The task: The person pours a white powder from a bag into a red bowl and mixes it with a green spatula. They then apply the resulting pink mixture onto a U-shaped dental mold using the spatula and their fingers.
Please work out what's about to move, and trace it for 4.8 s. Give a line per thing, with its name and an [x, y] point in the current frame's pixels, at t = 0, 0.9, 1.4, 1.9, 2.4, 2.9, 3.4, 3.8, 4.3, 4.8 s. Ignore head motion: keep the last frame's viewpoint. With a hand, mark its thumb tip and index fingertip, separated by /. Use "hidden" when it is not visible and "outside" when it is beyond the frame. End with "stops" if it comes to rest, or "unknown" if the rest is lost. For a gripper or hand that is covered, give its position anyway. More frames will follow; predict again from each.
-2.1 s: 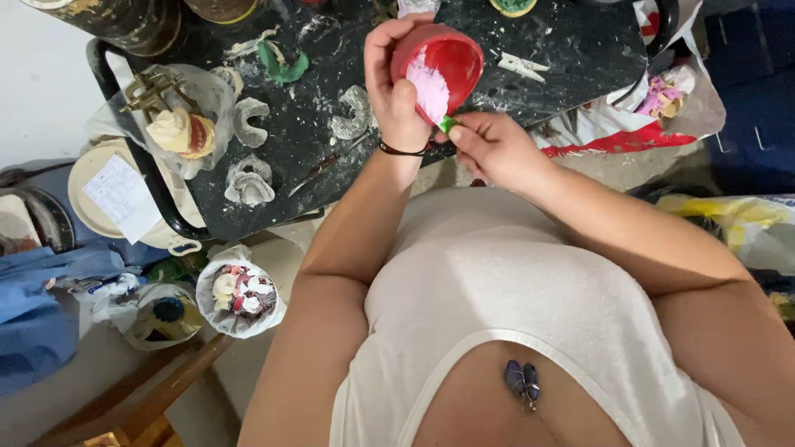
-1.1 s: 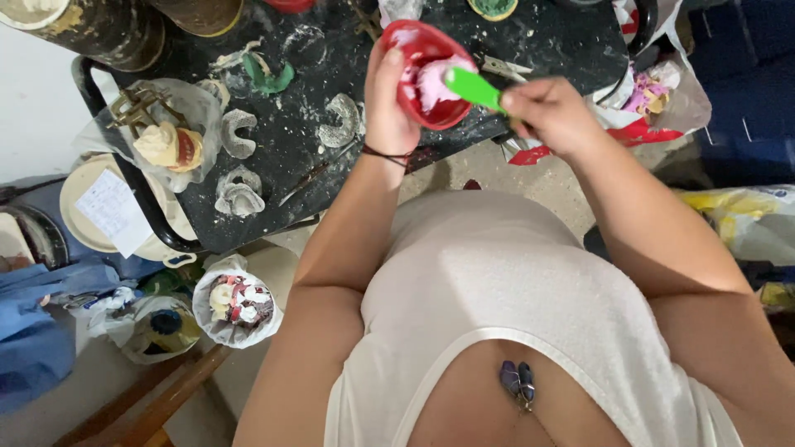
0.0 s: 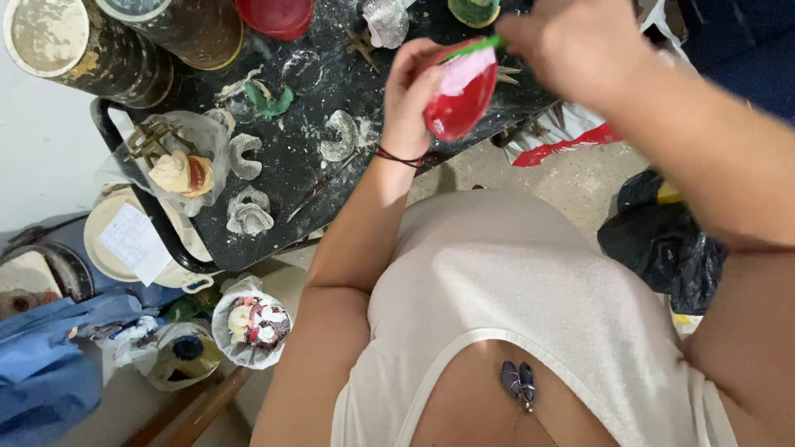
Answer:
red mixing bowl: [458, 89] [457, 67] [447, 67] [454, 70] [428, 90] [406, 111] stops
green spatula: [484, 46] [455, 73] [451, 84] [490, 19] [453, 138] [516, 97] [506, 103] [483, 84] [495, 84] [498, 69]
perforated metal U-shaped dental tray: [342, 137] [342, 137] [342, 137] [342, 137] [342, 137] [342, 137] [330, 124] [409, 111] [432, 113] [419, 97]
left hand: [438, 73]/[440, 50] [429, 52]/[436, 19] [427, 50]/[428, 16] [441, 59]/[437, 20] [393, 92]/[406, 49] [397, 85]/[402, 63] [345, 134]/[329, 117] [419, 136]/[392, 80] [470, 147]/[401, 76] [468, 131]/[401, 59]
right hand: [518, 43]/[510, 37] [496, 96]/[483, 74] [491, 96]/[481, 92] [530, 15]/[508, 0] [462, 147]/[450, 158] [520, 107]/[506, 114] [510, 114]/[496, 119] [458, 112]/[458, 94] [472, 104]/[477, 109] [471, 89]/[475, 83]

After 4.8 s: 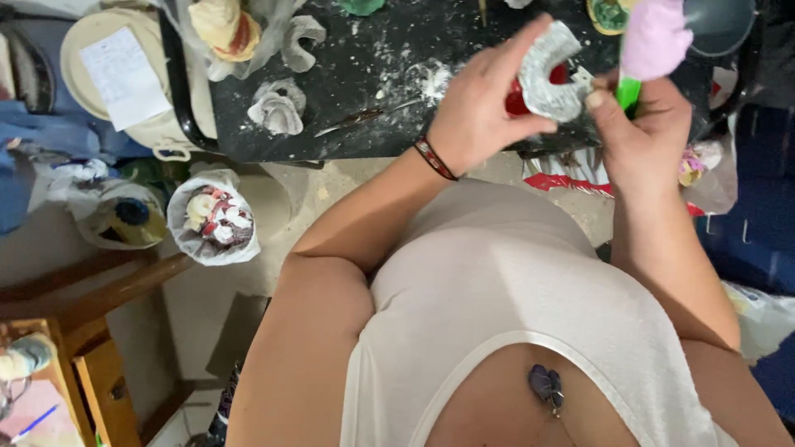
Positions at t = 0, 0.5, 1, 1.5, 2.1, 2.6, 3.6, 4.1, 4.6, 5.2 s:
green spatula: [631, 87] [622, 69] [613, 82] [620, 48] [623, 41] [622, 62] [611, 52] [632, 46] [659, 54] [592, 71]
perforated metal U-shaped dental tray: [549, 75] [583, 51] [572, 49] [563, 38] [567, 48] [568, 52] [575, 98] [577, 101] [558, 108] [541, 23]
left hand: [556, 133]/[546, 22] [578, 113]/outside [586, 95]/[566, 1] [569, 90]/outside [566, 106]/[562, 10] [569, 115]/[555, 6] [558, 146]/[586, 17] [562, 169]/[588, 15] [545, 174]/[562, 34] [524, 92]/outside
right hand: [590, 93]/[596, 88] [617, 101]/[651, 50] [589, 111]/[630, 65] [629, 84]/[647, 39] [656, 79]/[653, 21] [649, 94]/[642, 40] [678, 63]/[653, 23] [630, 80]/[652, 30] [686, 63]/[675, 40] [645, 77]/[618, 54]

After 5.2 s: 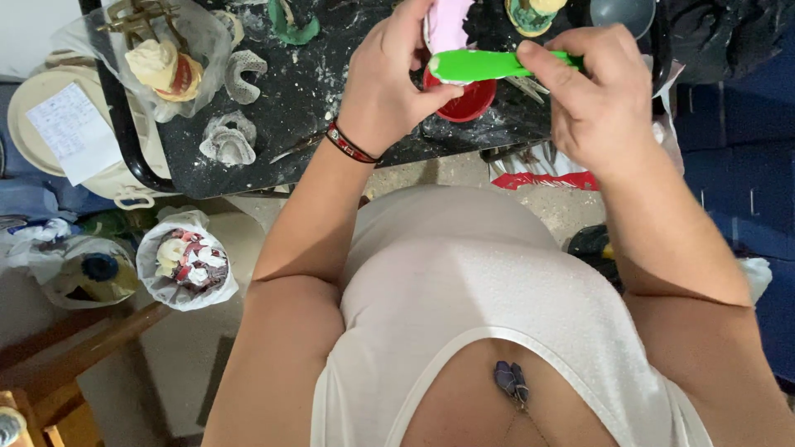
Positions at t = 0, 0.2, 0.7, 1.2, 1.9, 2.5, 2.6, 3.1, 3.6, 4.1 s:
green spatula: [507, 65] [523, 64] [523, 74] [545, 52] [540, 63] [524, 81] [562, 69] [508, 66] [467, 87] hidden
perforated metal U-shaped dental tray: [447, 25] [441, 36] [458, 42] [459, 47] [445, 39] [424, 19] [436, 25] [454, 27] [414, 16] [497, 100]
left hand: [456, 93]/[441, 4] [447, 87]/[434, 6] [484, 97]/outside [470, 107]/outside [460, 98]/outside [449, 76]/outside [460, 84]/outside [478, 81]/outside [440, 69]/outside [494, 162]/[513, 35]
right hand: [553, 63]/[526, 46] [563, 57]/[539, 49] [543, 96]/[539, 69] [590, 64]/[567, 40] [579, 66]/[556, 55] [545, 102]/[538, 78] [563, 97]/[569, 57] [505, 109]/[519, 61] [499, 98]/[477, 81] [497, 183]/[609, 14]

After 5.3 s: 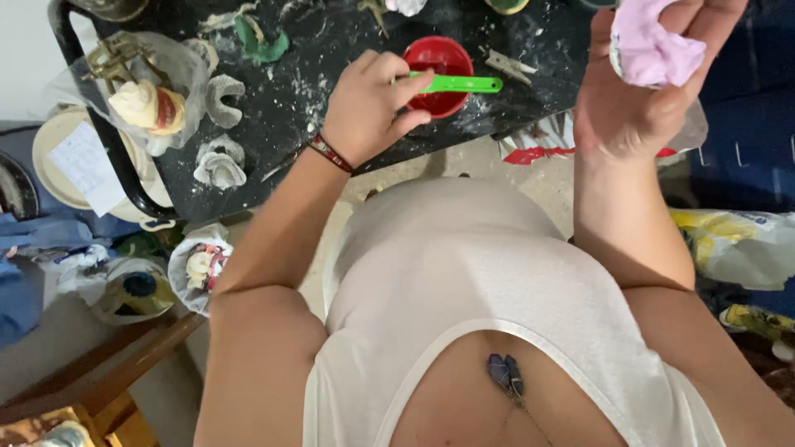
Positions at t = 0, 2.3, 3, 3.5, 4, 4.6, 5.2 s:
perforated metal U-shaped dental tray: [651, 41] [730, 56] [717, 9] outside outside [418, 4] [424, 25]
brass articulator with yellow and green dental model: hidden hidden hidden outside [344, 15] [343, 22] [367, 23]
right hand: [631, 111]/outside [782, 111]/[764, 11] [737, 53]/outside [480, 19]/outside [431, 55]/outside [416, 67]/outside [412, 85]/outside

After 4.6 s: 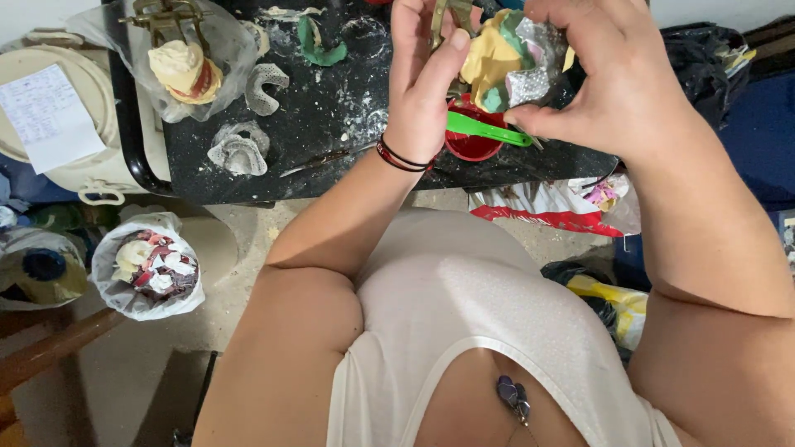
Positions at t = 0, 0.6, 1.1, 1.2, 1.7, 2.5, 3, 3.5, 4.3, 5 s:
perforated metal U-shaped dental tray: [534, 62] [540, 80] [543, 74] [545, 75] [554, 68] [552, 67] [559, 59] [571, 97] [549, 87] [553, 75]
brass articulator with yellow and green dental model: [482, 57] [491, 64] [501, 62] [503, 63] [504, 59] [508, 57] [507, 53] [534, 98] [523, 91] [517, 77]
left hand: [462, 38]/[454, 8] [476, 44]/outside [488, 46]/[491, 4] [491, 45]/[494, 6] [486, 42]/outside [491, 40]/outside [477, 28]/[494, 5] [471, 44]/[529, 20] [484, 28]/[503, 33] [490, 40]/[479, 34]
right hand: [509, 112]/[533, 14] [510, 125]/[536, 27] [521, 136]/[550, 29] [524, 137]/[551, 30] [586, 85]/[589, 42] [566, 88]/[570, 42] [596, 91]/[598, 29] [575, 110]/[689, 77] [575, 189]/[668, 101] [515, 155]/[643, 90]

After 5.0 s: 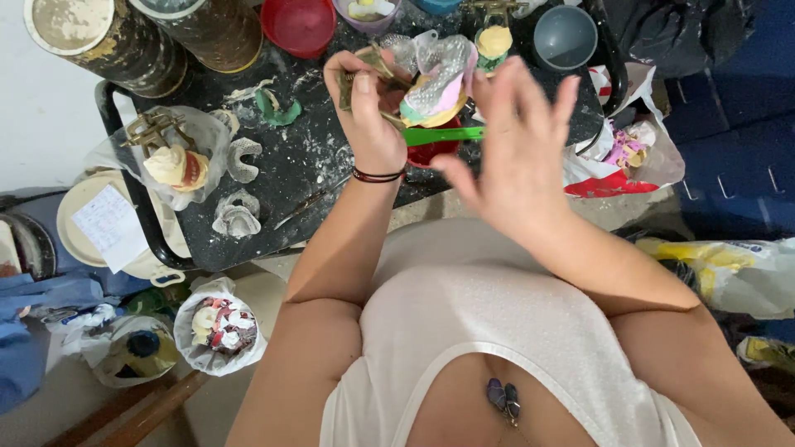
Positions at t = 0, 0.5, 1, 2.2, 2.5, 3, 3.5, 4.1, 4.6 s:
perforated metal U-shaped dental tray: [442, 82] [449, 79] [437, 75] [466, 43] [457, 43] [442, 46] [452, 55] [453, 57] [456, 61]
brass articulator with yellow and green dental model: [410, 94] [415, 94] [402, 90] [422, 78] [417, 77] [403, 81] [421, 90] [422, 90] [427, 89]
left hand: [366, 76]/[365, 70] [372, 77]/[376, 73] [363, 83]/[358, 75] [429, 96]/[382, 69] [447, 101]/[384, 74] [433, 109]/[362, 82] [480, 157]/[403, 95] [481, 154]/[417, 105] [472, 164]/[433, 109]
right hand: [430, 164]/[510, 74] [457, 176]/[530, 71] [436, 160]/[500, 61] [470, 176]/[546, 86] [423, 163]/[495, 82] [472, 181]/[548, 97] [478, 206]/[540, 108] [472, 208]/[511, 122] [531, 161]/[607, 45]

